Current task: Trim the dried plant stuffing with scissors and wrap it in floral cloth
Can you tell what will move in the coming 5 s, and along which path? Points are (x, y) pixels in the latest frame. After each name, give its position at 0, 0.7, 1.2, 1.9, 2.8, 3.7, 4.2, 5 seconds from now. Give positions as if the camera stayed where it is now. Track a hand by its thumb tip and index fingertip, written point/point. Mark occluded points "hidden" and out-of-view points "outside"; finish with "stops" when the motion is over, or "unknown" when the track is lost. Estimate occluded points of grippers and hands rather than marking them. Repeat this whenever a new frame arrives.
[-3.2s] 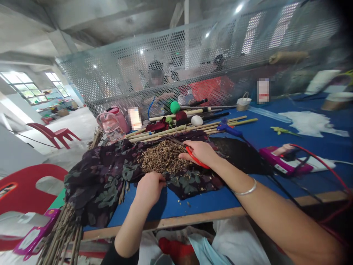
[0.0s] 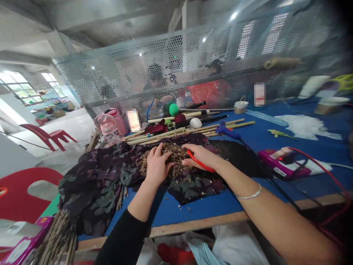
scissors with red and yellow handles: (190, 154) (198, 147) (194, 150) (191, 152) (182, 158) (182, 161) stops
pile of dried plant stuffing: (172, 160) (164, 158) (174, 161) (170, 161) (167, 160) (167, 160) (167, 161) (163, 159)
left hand: (171, 162)/(170, 152) (190, 160)/(189, 151) (161, 150)/(167, 145) (159, 149)/(161, 150) (162, 150)/(161, 147) (164, 153)/(159, 149) (162, 153)/(162, 153) (164, 156)/(165, 160)
right hand: (182, 162)/(181, 149) (187, 152)/(188, 144) (184, 155)/(186, 147) (181, 158)/(182, 145) (174, 167)/(175, 152) (172, 166)/(179, 163) (172, 164)/(182, 165) (171, 168)/(177, 163)

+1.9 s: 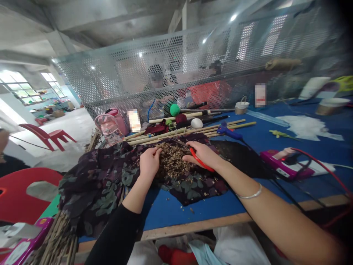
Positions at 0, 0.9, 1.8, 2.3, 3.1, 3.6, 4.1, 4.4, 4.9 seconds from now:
scissors with red and yellow handles: (192, 152) (184, 158) (184, 161) (183, 162) (183, 162) (183, 161) (194, 151) (198, 148) (196, 149)
pile of dried plant stuffing: (172, 161) (171, 161) (170, 161) (170, 161) (168, 160) (168, 159) (175, 160) (162, 157) (169, 154)
left hand: (161, 149)/(162, 150) (164, 150)/(162, 146) (165, 153)/(160, 149) (164, 153)/(164, 153) (166, 156)/(167, 160) (165, 156)/(167, 157) (162, 152)/(163, 149) (186, 165)/(187, 163) (179, 155)/(182, 157)
right hand: (183, 158)/(184, 145) (176, 168)/(177, 152) (174, 166)/(181, 163) (174, 164)/(184, 166) (173, 168)/(179, 163) (175, 166)/(180, 163) (186, 156)/(187, 148) (188, 150)/(189, 143) (187, 151)/(188, 145)

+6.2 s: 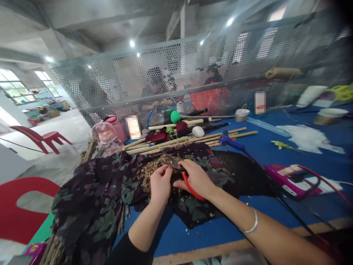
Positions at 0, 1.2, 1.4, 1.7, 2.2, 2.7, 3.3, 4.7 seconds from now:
scissors with red and yellow handles: (184, 174) (189, 176) (193, 175) (193, 166) (199, 156) (199, 163) (203, 159) (240, 172)
dark floral cloth: (192, 207) (192, 207) (192, 207) (192, 207) (192, 207) (192, 207) (192, 207) (186, 203)
pile of dried plant stuffing: (164, 168) (171, 173) (174, 174) (175, 175) (178, 175) (179, 174) (167, 181) (167, 181)
left hand: (171, 166)/(175, 166) (167, 168)/(167, 168) (164, 169)/(163, 165) (155, 165)/(154, 161) (171, 176)/(175, 172) (172, 170)/(174, 166) (166, 194)/(168, 195) (142, 184)/(136, 182)
right hand: (174, 183)/(177, 166) (180, 186)/(180, 171) (185, 187)/(182, 167) (185, 175)/(189, 158) (189, 157)/(193, 148) (189, 166)/(192, 155) (195, 162)/(198, 152) (159, 174)/(159, 159)

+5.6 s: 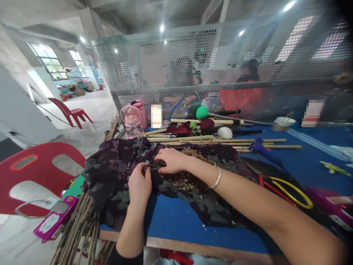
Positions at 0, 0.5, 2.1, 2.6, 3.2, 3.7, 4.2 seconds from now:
dark floral cloth: (196, 195) (201, 195) (204, 184) (207, 192) (201, 191) (206, 197) (209, 195)
pile of dried plant stuffing: (186, 177) (186, 177) (186, 177) (186, 177) (186, 177) (203, 180) (210, 176)
left hand: (148, 168)/(148, 165) (158, 168)/(151, 168) (155, 144)/(159, 145) unknown
right hand: (159, 174)/(155, 163) (180, 158)/(174, 155) (174, 176)/(173, 175) (166, 193)/(165, 189) (176, 152)/(167, 141) (188, 150)/(182, 152) (269, 221)/(237, 196)

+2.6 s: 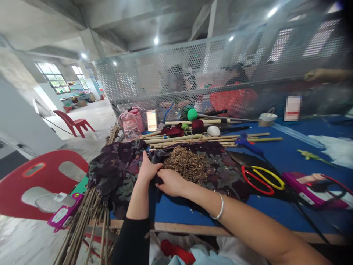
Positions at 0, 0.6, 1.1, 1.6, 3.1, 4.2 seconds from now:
dark floral cloth: (193, 180) (189, 181) (192, 185) (195, 183) (178, 161) (181, 162)
pile of dried plant stuffing: (187, 164) (187, 164) (187, 162) (197, 163) hidden hidden
right hand: (158, 184)/(158, 181) (167, 149)/(159, 140) (177, 147)/(173, 149) (243, 200)/(218, 183) (200, 176)/(203, 174) (181, 185)/(184, 181)

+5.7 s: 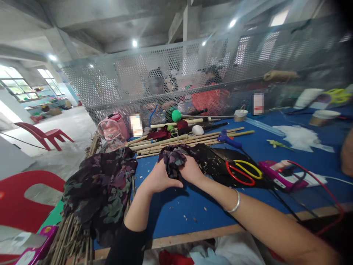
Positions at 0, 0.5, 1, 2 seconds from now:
dark floral cloth: (175, 161) (181, 186) (183, 186) (175, 178)
left hand: (181, 179)/(178, 157) (175, 201)/(180, 193) (174, 204)/(182, 189) (167, 181)/(172, 175)
right hand: (176, 162)/(170, 158) (185, 152)/(186, 158) (175, 152)/(178, 153) (185, 179)/(181, 166)

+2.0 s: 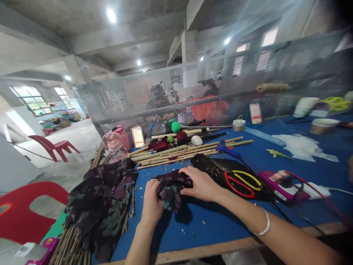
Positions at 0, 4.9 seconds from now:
dark floral cloth: (172, 188) (159, 173)
left hand: (164, 192)/(169, 186) (168, 173)/(167, 173)
right hand: (181, 190)/(178, 177) (168, 189)/(170, 178)

